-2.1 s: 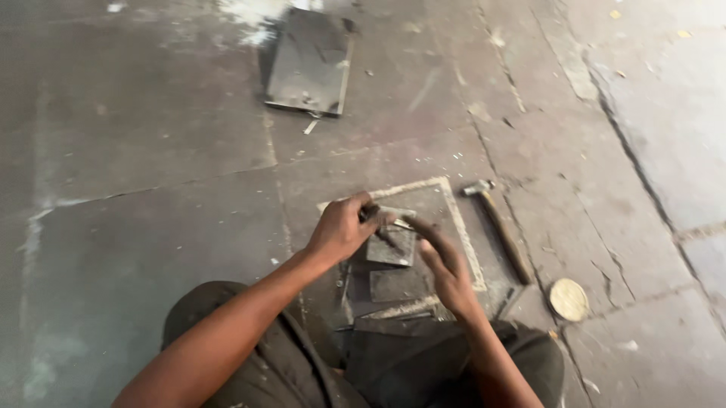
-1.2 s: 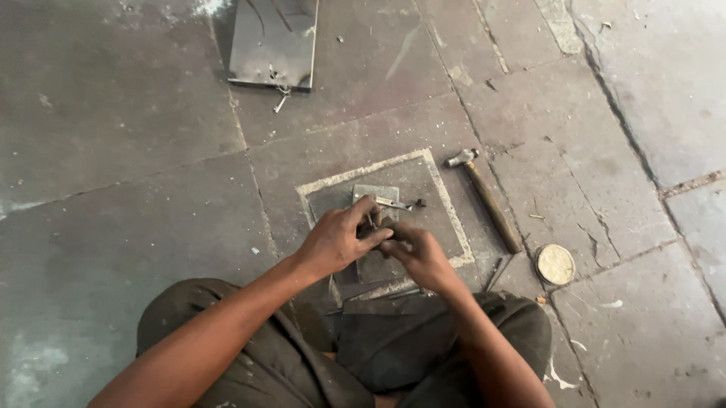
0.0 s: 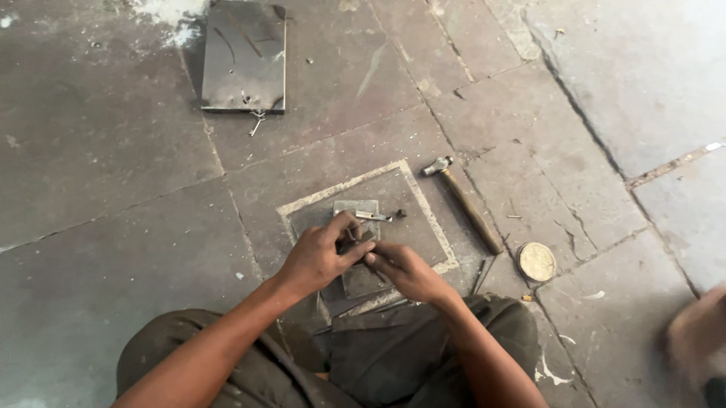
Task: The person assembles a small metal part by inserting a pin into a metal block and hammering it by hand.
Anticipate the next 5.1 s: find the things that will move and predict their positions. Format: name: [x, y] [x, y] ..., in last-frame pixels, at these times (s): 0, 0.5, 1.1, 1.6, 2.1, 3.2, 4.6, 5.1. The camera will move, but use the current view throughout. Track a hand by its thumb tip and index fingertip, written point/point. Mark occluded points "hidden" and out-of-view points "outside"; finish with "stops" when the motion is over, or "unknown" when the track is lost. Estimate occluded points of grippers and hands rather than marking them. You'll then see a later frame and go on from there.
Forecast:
T-handle tap wrench: [370, 256] [371, 254] [367, 263] [374, 263] [375, 278] [362, 273] [444, 185] [440, 223]
small metal latch bar with pin: [352, 236] [347, 235] [345, 238] [355, 242] [350, 252] [345, 242] [234, 260] [234, 260]
small metal latch bar with pin: [372, 215] [372, 215] [372, 215] [372, 215] [372, 215] [372, 215] [372, 215] [377, 184]
right hand: [363, 262]/[362, 249] [354, 269]/[362, 245] [362, 266]/[359, 259] [357, 274]/[371, 241] [363, 282]/[366, 263] [352, 284]/[357, 253] [424, 205]/[429, 193] [428, 216]/[426, 206]

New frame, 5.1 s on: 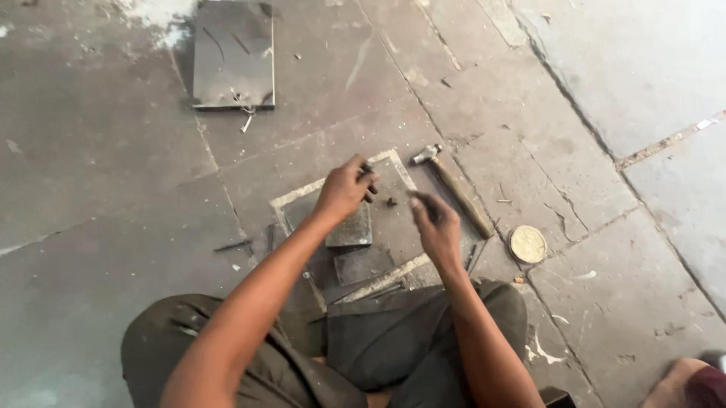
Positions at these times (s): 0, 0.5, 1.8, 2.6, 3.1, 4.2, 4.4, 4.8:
T-handle tap wrench: [429, 207] [325, 238] [308, 226] [329, 233] [332, 230] [346, 229] [336, 213] [337, 216]
small metal latch bar with pin: [368, 170] [304, 215] [279, 221] [296, 228] [295, 221] [320, 223] [301, 206] [302, 212]
left hand: [374, 180]/[367, 176] [291, 185]/[307, 203] [268, 187]/[277, 217] [286, 211]/[297, 229] [290, 195]/[302, 233] [323, 209]/[321, 218] [296, 175]/[307, 213] [302, 179]/[306, 216]
right hand: [416, 201]/[416, 191] [323, 248]/[309, 227] [330, 240]/[345, 213] [355, 224]/[335, 226] [354, 234]/[349, 221] [356, 213]/[355, 209] [364, 223]/[363, 202] [355, 245]/[359, 214]

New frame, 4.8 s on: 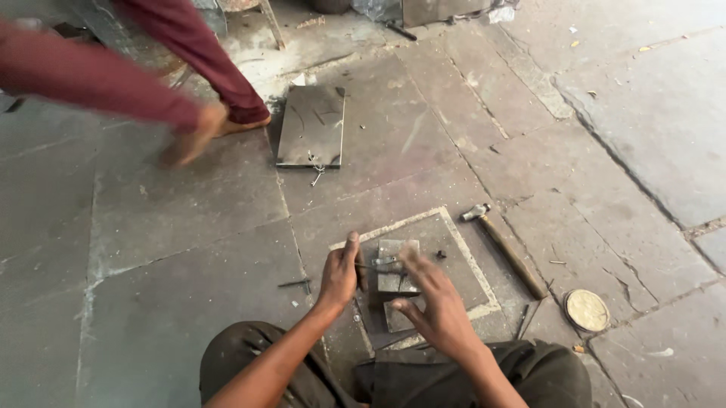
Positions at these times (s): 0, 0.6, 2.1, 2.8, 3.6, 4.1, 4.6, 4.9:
T-handle tap wrench: [389, 270] [396, 284] [392, 273] [392, 279] [385, 281] [386, 281] [384, 285] [379, 277]
small metal latch bar with pin: [356, 266] [372, 276] [362, 265] [363, 267] [358, 271] [359, 274] [363, 276] [353, 273]
left hand: [359, 235]/[360, 270] [369, 254]/[367, 283] [365, 245]/[366, 276] [361, 244]/[363, 274] [358, 245]/[363, 278] [359, 246]/[362, 281] [363, 251]/[362, 282] [351, 240]/[358, 272]
right hand: [407, 293]/[410, 265] [409, 272]/[407, 264] [413, 285]/[402, 270] [401, 280]/[402, 262] [393, 300]/[396, 279] [396, 294]/[389, 273] [403, 272]/[384, 270] [386, 307]/[401, 262]

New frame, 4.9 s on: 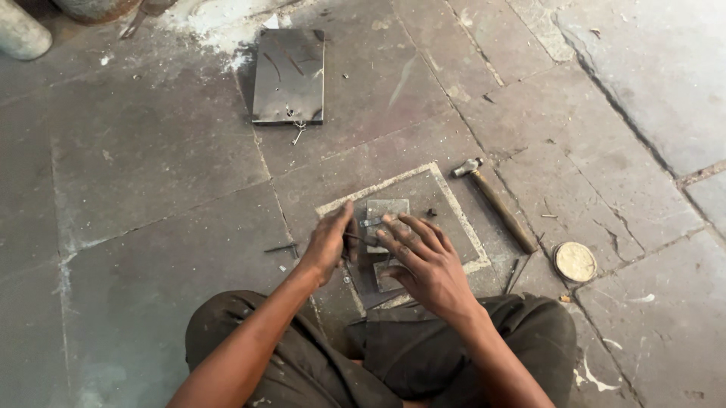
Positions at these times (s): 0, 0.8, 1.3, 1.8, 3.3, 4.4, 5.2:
T-handle tap wrench: [372, 240] [382, 243] [380, 238] [387, 252] [386, 252] [390, 267] [399, 270]
small metal latch bar with pin: [346, 235] [350, 234] [350, 231] [360, 239] [357, 227] [380, 250] [391, 257]
left hand: [342, 200]/[351, 234] [347, 209]/[353, 244] [348, 207]/[355, 240] [368, 218]/[358, 243] [371, 219]/[362, 222] [397, 260]/[382, 244] [403, 267]/[394, 250]
right hand: [380, 271]/[395, 224] [392, 242]/[390, 224] [397, 245]/[390, 236] [396, 252]/[383, 258] [394, 259]/[380, 250] [388, 266]/[383, 259] [388, 270]/[389, 254]

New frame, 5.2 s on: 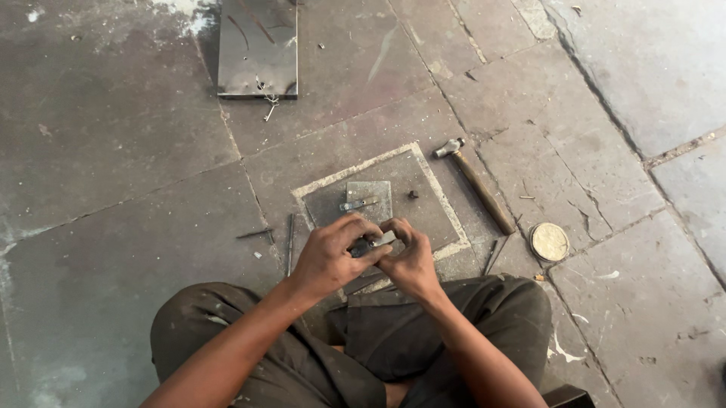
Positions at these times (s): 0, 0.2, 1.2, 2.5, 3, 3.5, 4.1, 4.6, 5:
T-handle tap wrench: [382, 254] [389, 253] [378, 250] [369, 255] [458, 219] [422, 229] [418, 242] [402, 235] [422, 231]
small metal latch bar with pin: [377, 241] [373, 240] [362, 235] [354, 226] [346, 193] [346, 205] [376, 245] [375, 246] [349, 238]
left hand: [389, 253]/[380, 234] [386, 251]/[375, 233] [382, 246]/[370, 226] [369, 222]/[357, 212] [335, 204]/[342, 196] [335, 208]/[344, 201] [362, 245]/[376, 234] [360, 253]/[376, 244] [340, 213]/[344, 212]
right hand: [371, 253]/[372, 237] [371, 258]/[367, 238] [367, 263]/[373, 230] [360, 255]/[361, 245] [437, 224]/[444, 208] [412, 233]/[414, 224] [405, 242]/[409, 232] [400, 242]/[404, 233] [413, 233]/[417, 223]

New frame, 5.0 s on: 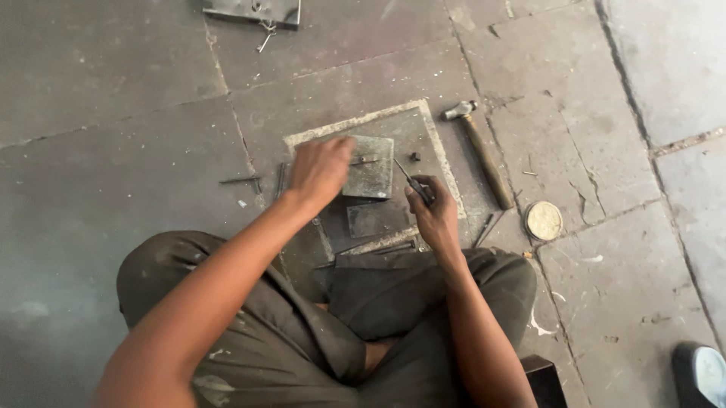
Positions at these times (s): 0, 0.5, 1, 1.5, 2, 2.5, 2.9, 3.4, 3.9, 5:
T-handle tap wrench: [419, 188] [425, 188] [366, 195] [389, 205] [375, 206] [372, 216] [365, 234] [359, 217] [363, 221] [387, 207]
small metal latch bar with pin: [336, 184] [312, 180] [294, 176] stops
small metal latch bar with pin: [362, 160] [346, 154] [350, 165] [351, 180] [349, 191] [356, 199] [338, 192] [340, 180] [356, 201] [363, 157]
left hand: [333, 160]/[337, 159] [345, 141]/[342, 140] [331, 137]/[373, 174] [363, 173]/[361, 171] [362, 169]/[356, 179] [364, 161]/[360, 180] [344, 152]/[342, 176] [336, 142]/[339, 178] [384, 206]/[363, 190] [367, 168]/[361, 158]
right hand: [410, 189]/[414, 180] [417, 190]/[421, 181] [370, 209]/[360, 183] [375, 196]/[374, 182] [363, 210]/[371, 203] [373, 220]/[378, 204] [393, 219]/[405, 187] [377, 223]/[363, 195] [367, 223]/[363, 204] [387, 210]/[396, 186]

